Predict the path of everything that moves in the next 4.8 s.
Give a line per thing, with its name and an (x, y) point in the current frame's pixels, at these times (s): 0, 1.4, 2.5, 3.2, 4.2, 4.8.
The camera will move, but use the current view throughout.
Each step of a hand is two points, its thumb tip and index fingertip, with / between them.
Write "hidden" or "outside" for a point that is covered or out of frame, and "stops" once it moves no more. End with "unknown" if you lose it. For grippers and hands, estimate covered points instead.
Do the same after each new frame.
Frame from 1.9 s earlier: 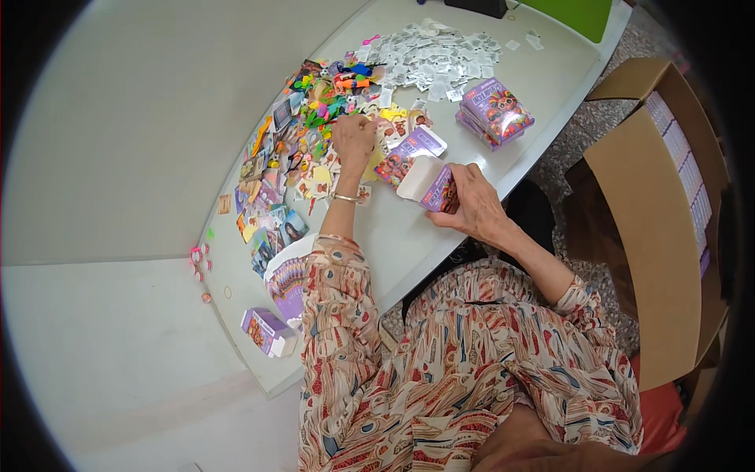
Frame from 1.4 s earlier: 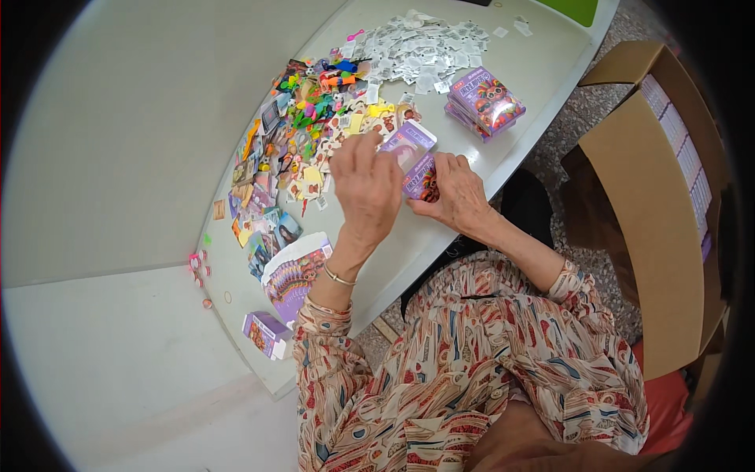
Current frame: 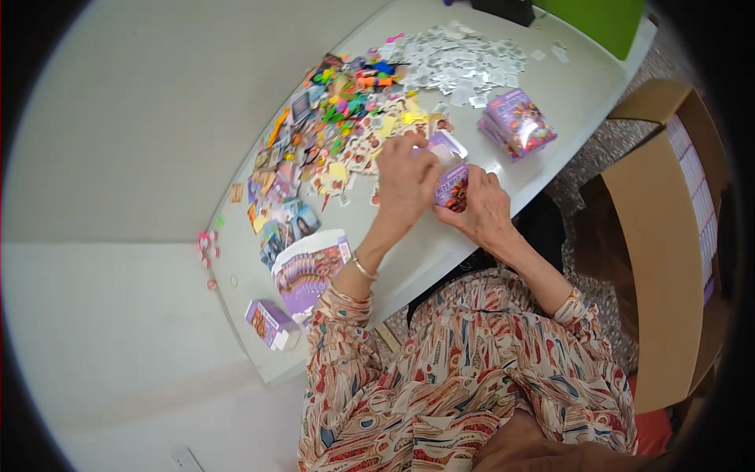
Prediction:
purple printed carton: (452, 189) (430, 196) (436, 197) (432, 200) (429, 202) (447, 203)
pale pink card: hidden hidden (278, 196) (294, 170) hidden hidden
left hand: (436, 161)/(433, 156) (310, 156)/(314, 158) (291, 207)/(276, 209) (268, 165)/(271, 165) (395, 203)/(394, 191) (431, 209)/(427, 182)
right hand: (441, 208)/(466, 173) (431, 223)/(449, 175) (428, 221)/(450, 173) (426, 225)/(449, 172) (431, 231)/(433, 176) (438, 226)/(454, 169)

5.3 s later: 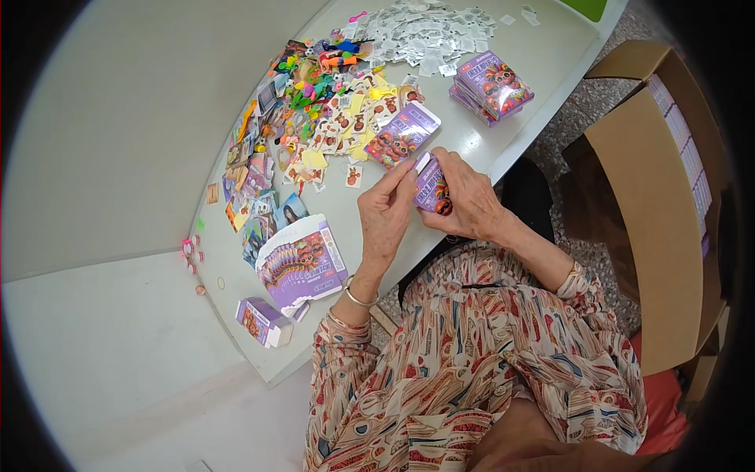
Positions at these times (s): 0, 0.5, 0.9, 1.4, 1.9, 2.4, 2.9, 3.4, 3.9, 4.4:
purple printed carton: (432, 186) (438, 196) (444, 197) (447, 197) (453, 154) (474, 153) stops
purple printed carton: (401, 135) (401, 135) (401, 135) (401, 135) (407, 131) (421, 186) (419, 194) (422, 191) (432, 193) (433, 191)
small cartoon sticker: (354, 176) (354, 176) (354, 176) (354, 176) (354, 176) (354, 176) (356, 172) (357, 174) (409, 172) hidden
left hand: (413, 177)/(412, 161) (419, 193)/(421, 172) (426, 207)/(428, 179) (434, 191)/(436, 170) (412, 162)/(392, 128) (405, 200)/(410, 179) (358, 174)/(349, 173) (359, 180)/(349, 178) (405, 178)/(406, 168) (396, 157)/(394, 147)
right hand: (429, 208)/(436, 150) (436, 217)/(441, 161) (437, 217)/(442, 160) (437, 214)/(443, 159) (445, 171)/(454, 120) (415, 223)/(431, 161) (434, 217)/(438, 165) (444, 219)/(443, 174) (449, 222)/(449, 174) (449, 224)/(454, 169)

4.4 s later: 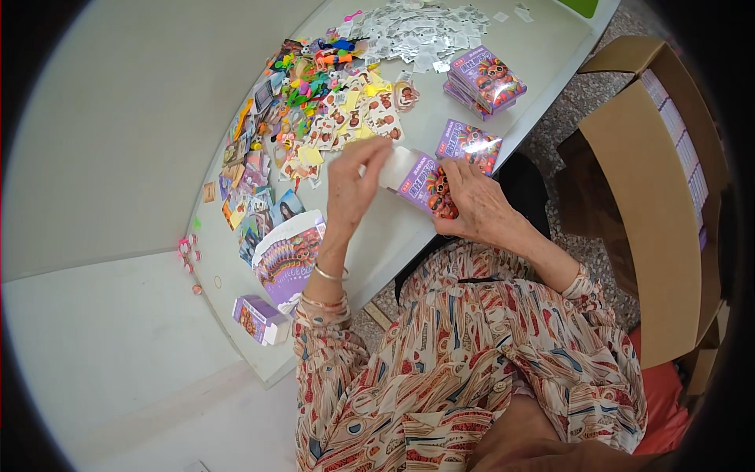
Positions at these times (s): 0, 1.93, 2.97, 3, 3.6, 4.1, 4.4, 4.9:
purple printed carton: (427, 185) (463, 150) (474, 158) (472, 158) (429, 159) (384, 183) (381, 183) (388, 179)
purple picture card: hidden hidden hidden hidden hidden (257, 167) (248, 175) (344, 178)
left hand: (389, 153)/(387, 143) (403, 82)/(390, 82) (405, 70)/(394, 69) (400, 70)/(391, 70) (395, 140)/(391, 126) (271, 175)/(258, 188) (257, 181)/(252, 187) (317, 196)/(318, 178)
right hand: (443, 219)/(447, 163) (470, 184)/(486, 132) (476, 192)/(493, 137) (474, 192)/(491, 138) (439, 190)/(445, 136) (394, 210)/(402, 156) (393, 205)/(403, 155) (397, 201)/(403, 154)

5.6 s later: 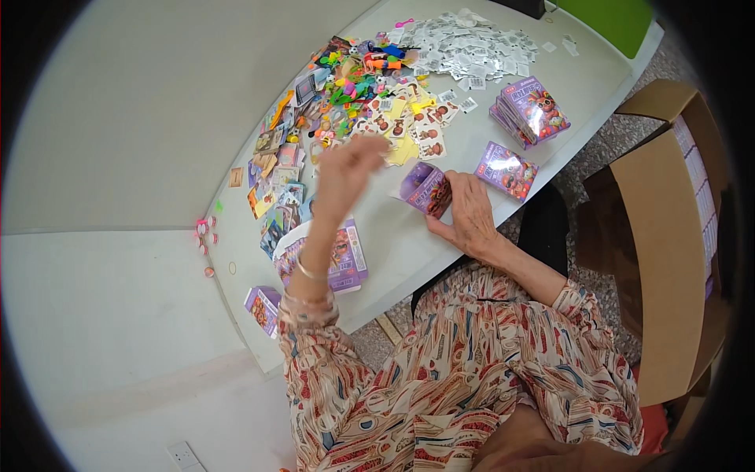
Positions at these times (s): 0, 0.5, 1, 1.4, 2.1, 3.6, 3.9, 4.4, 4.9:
purple printed carton: (429, 191) (425, 197) (420, 191) (419, 195) (419, 200) (428, 208) (432, 215) (448, 225) (515, 168)
left hand: (373, 149)/(377, 141) (327, 125)/(326, 120) (381, 173)/(394, 155) (379, 186)/(388, 179) (408, 193)/(412, 177) (408, 197)/(409, 182) (410, 202)/(415, 189) (427, 233)/(431, 201) (506, 180)/(485, 146)
right hand: (434, 215)/(446, 173) (429, 220)/(442, 179) (425, 216)/(438, 164) (426, 220)/(431, 161) (431, 225)/(427, 166) (428, 230)/(431, 176) (434, 235)/(437, 184) (438, 246)/(448, 188) (537, 201)/(544, 179)

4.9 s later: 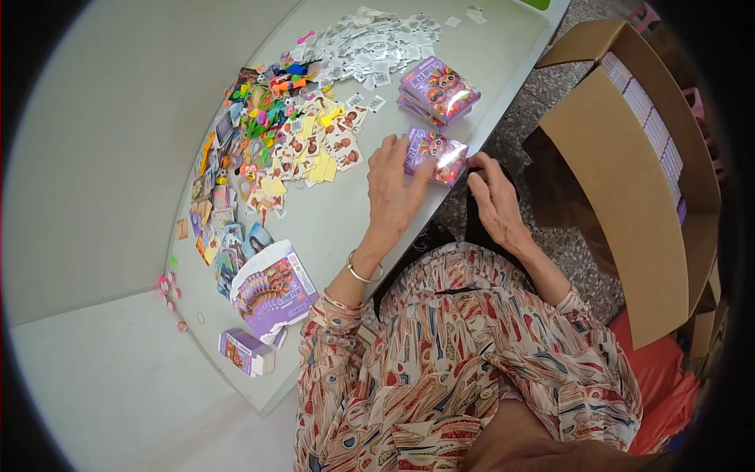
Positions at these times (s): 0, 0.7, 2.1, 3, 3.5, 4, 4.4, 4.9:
purple printed carton: (438, 172) (417, 145) (387, 144) stops
purple printed carton: (436, 155) (415, 126) (387, 121) stops
purple printed carton: (281, 282) (281, 282) (335, 210) (373, 239) (374, 233) (379, 235) (387, 233) (400, 194)
left hand: (434, 168)/(406, 139) (435, 159)/(401, 111) (327, 222)/(313, 207) (358, 250)/(346, 202) (346, 229)/(339, 205) (348, 228)/(349, 212) (351, 226)/(354, 208) (356, 159)/(340, 142)
right hand: (471, 180)/(474, 157) (454, 188)/(455, 168) (351, 233)/(359, 171) (386, 259)/(370, 224) (383, 250)/(373, 217) (387, 255)/(380, 221) (393, 249)/(378, 207) (400, 221)/(408, 164)

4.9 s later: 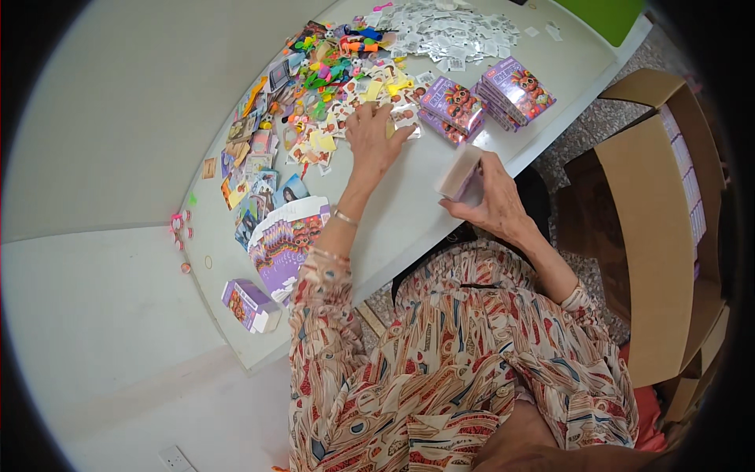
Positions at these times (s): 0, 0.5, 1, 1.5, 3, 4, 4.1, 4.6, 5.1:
purple printed carton: (462, 176) (450, 168) (428, 174) (425, 163) (403, 180) (416, 180) (418, 178) (422, 162) (422, 162)
purple printed carton: (303, 236) (303, 236) (303, 236) (303, 236) (303, 236) (303, 236) (303, 236) (319, 237) (347, 215)
small cartoon sticker: hidden (367, 107) (366, 129) hidden hidden hidden hidden hidden hidden
blue portrait card: (290, 191) (290, 191) (290, 191) (290, 191) (286, 183) (405, 161) hidden hidden hidden
left hand: (413, 134)/(400, 113) (364, 112)/(361, 109) (360, 127)/(359, 124) (378, 133)/(374, 119) (286, 180)/(281, 169) (383, 177)/(384, 169) (384, 176)/(388, 168) (336, 235)/(318, 197) (333, 170)/(325, 175)
right hand: (448, 204)/(469, 150) (442, 203)/(466, 144) (435, 207)/(437, 138) (427, 209)/(426, 138) (408, 205)/(418, 152) (414, 205)/(431, 153) (418, 201)/(436, 149) (403, 227)/(405, 182) (358, 248)/(373, 181)

